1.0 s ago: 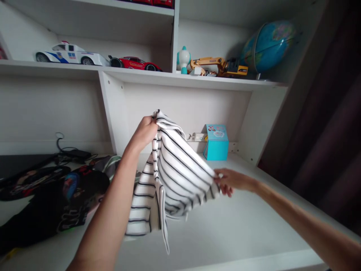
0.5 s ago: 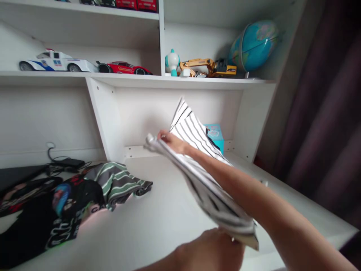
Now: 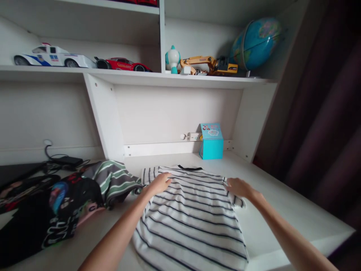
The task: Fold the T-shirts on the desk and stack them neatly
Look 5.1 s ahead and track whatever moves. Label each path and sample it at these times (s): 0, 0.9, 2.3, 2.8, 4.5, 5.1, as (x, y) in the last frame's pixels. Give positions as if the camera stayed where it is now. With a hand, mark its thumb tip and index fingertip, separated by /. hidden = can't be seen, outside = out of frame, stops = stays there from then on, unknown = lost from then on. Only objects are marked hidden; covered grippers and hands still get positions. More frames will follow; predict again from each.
white T-shirt with black stripes: (189, 211) (181, 197) (183, 198) (183, 198) (198, 190) (192, 196)
green and gray striped T-shirt: (115, 181) (115, 181) (112, 181) (110, 193) stops
left hand: (172, 182)/(174, 177) (167, 177)/(156, 172) (133, 198)/(141, 189) (102, 217)/(112, 218) (142, 142)/(142, 137) (156, 232)/(159, 228)
right hand: (222, 188)/(224, 186) (191, 190)/(190, 180) (205, 212)/(207, 195) (205, 216)/(207, 196) (225, 131)/(230, 133) (256, 204)/(254, 204)

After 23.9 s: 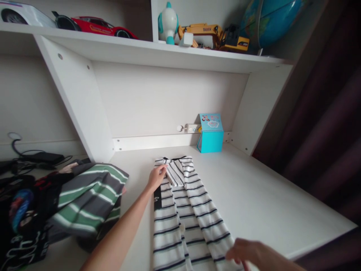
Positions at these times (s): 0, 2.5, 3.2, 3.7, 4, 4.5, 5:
white T-shirt with black stripes: (186, 215) (191, 240) (185, 196) (186, 182) (192, 171) (183, 198) (192, 201)
left hand: (165, 168)/(168, 166) (153, 258)/(162, 241) (162, 175)/(160, 174) (162, 162)/(164, 158) (154, 165)/(158, 161) (151, 174)/(155, 166) (171, 182)/(174, 176)
right hand: (231, 241)/(221, 238) (239, 234)/(222, 222) (195, 169)/(197, 167) (206, 158)/(208, 157) (204, 198)/(196, 194) (195, 203)/(191, 187) (187, 200)/(192, 182)

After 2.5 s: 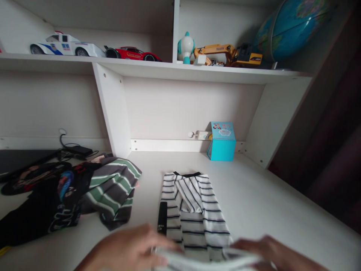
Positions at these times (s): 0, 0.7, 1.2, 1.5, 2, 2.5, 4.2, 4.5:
white T-shirt with black stripes: (191, 218) (190, 194) (191, 178) (195, 163) (188, 194) (197, 198) (296, 210) (291, 211)
left hand: (159, 238)/(167, 228) (171, 175)/(169, 174) (173, 162)/(175, 159) (166, 164)/(169, 161) (162, 172)/(166, 166) (179, 182)/(182, 177) (174, 175)/(177, 173) (178, 181)/(182, 183)
right hand: (239, 234)/(224, 223) (204, 174)/(205, 172) (214, 163)/(216, 162) (206, 194)/(200, 189) (200, 205)/(198, 189) (193, 201)/(199, 185) (275, 195)/(278, 195) (183, 186)/(178, 184)

